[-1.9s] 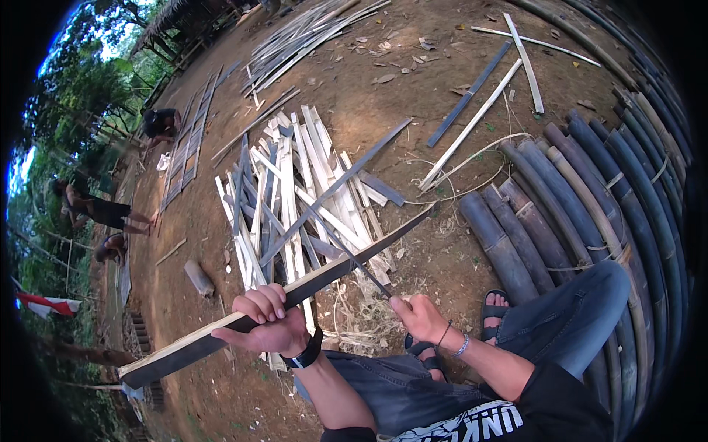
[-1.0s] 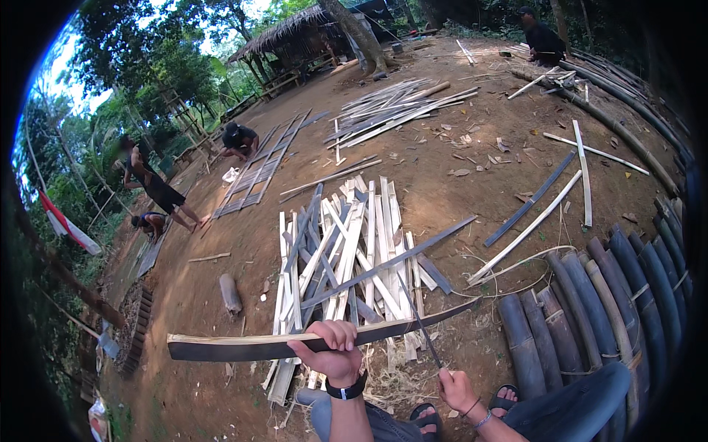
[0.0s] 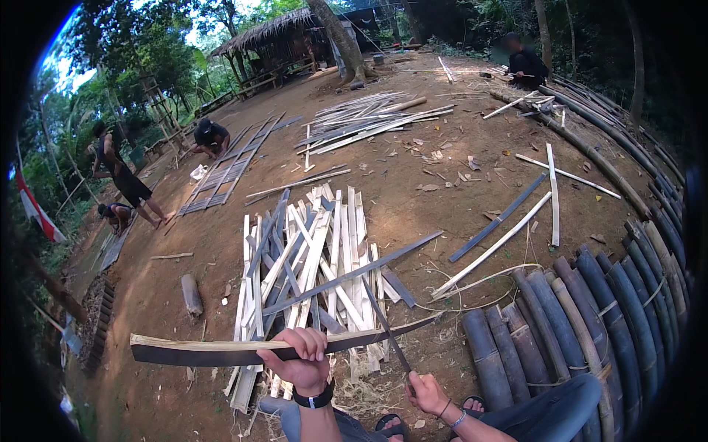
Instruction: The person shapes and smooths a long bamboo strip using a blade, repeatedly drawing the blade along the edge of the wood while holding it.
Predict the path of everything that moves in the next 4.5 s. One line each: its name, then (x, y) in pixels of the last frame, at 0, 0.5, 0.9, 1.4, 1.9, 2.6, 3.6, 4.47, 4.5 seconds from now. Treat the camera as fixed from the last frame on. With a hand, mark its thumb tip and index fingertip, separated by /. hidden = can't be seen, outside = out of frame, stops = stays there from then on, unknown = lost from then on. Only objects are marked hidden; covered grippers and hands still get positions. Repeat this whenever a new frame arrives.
long bamboo strip with dark skin: (337, 343) (325, 344) (326, 343) (319, 341) (318, 339) (316, 339) (328, 342) stops
machete with dark steel blade: (388, 331) (401, 334) (383, 345) (413, 340) (386, 341) (378, 344) (414, 334) (401, 330) (419, 328)
left hand: (250, 351)/(300, 356) (237, 353)/(289, 356) (232, 353)/(282, 358) (227, 346)/(275, 352) (229, 341)/(272, 350) (227, 339)/(272, 349) (233, 346)/(282, 354) (227, 335)/(269, 347) (228, 335)/(270, 347)
right hand: (415, 372)/(416, 397) (420, 366)/(421, 392) (410, 380)/(415, 401) (419, 364)/(423, 389) (408, 372)/(414, 396) (397, 377)/(404, 400) (420, 363)/(422, 389) (424, 351)/(431, 376) (427, 350)/(435, 375)

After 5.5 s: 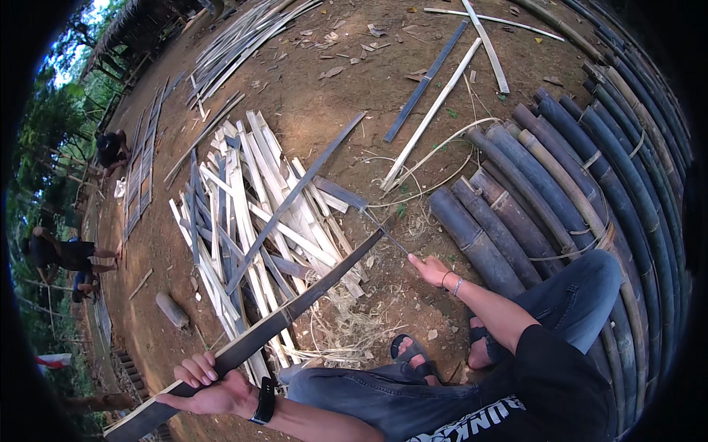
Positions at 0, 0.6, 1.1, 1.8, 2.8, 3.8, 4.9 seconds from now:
long bamboo strip with dark skin: (254, 337) (256, 327) (242, 330) (244, 367) (249, 371) (263, 365) (252, 358)
machete with dark steel blade: (388, 235) (386, 235) (365, 253) (371, 281) (356, 286) (362, 278) (357, 285)
left hand: (157, 395)/(195, 388) (150, 386)/(185, 379) (214, 322)/(238, 310) (201, 367)/(233, 370) (217, 368)/(247, 373) (220, 372)/(252, 377) (207, 363)/(235, 371)
right hand: (407, 257)/(428, 278) (407, 258)/(426, 279) (397, 292)/(415, 281) (406, 319)/(416, 307) (391, 306)/(407, 325) (390, 299)/(409, 324) (388, 300)/(411, 317)

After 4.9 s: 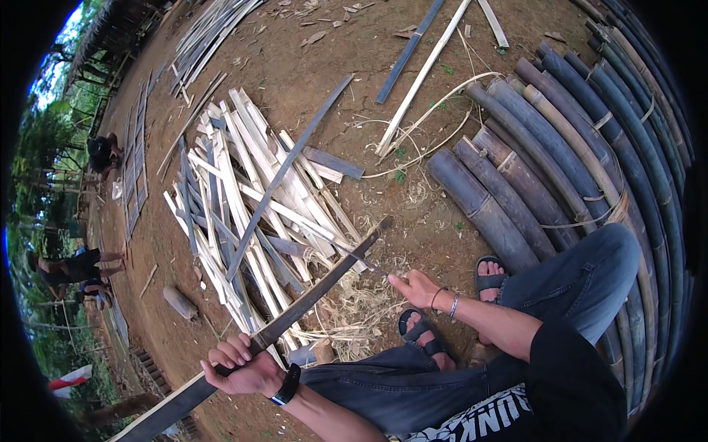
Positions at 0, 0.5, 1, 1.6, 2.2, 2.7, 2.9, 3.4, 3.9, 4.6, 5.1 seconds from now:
long bamboo strip with dark skin: (246, 352) (242, 348) (242, 344) (244, 347) (247, 341) (244, 339) (243, 341) (242, 338) (240, 340) (228, 355) (237, 362)
machete with dark steel blade: (358, 259) (374, 233) (391, 223) (385, 226) (398, 225) (393, 223) (378, 237) (389, 221) (363, 250) (380, 239) (320, 301)
left hand: (200, 363)/(229, 368) (196, 357)/(226, 363) (196, 355)/(225, 361) (198, 358)/(229, 363) (199, 357)/(231, 362) (196, 351)/(227, 357) (196, 353)/(226, 359) (198, 349)/(227, 356) (194, 350)/(221, 354) (199, 385)/(238, 353) (211, 395)/(250, 358)
right hand: (392, 273)/(418, 290) (395, 256)/(418, 277) (404, 245)/(425, 268) (404, 251)/(430, 272) (414, 246)/(434, 270) (412, 247)/(431, 271) (405, 258)/(423, 281) (407, 247)/(426, 269) (387, 276)/(412, 290) (396, 270)/(412, 293) (358, 331)/(387, 346)

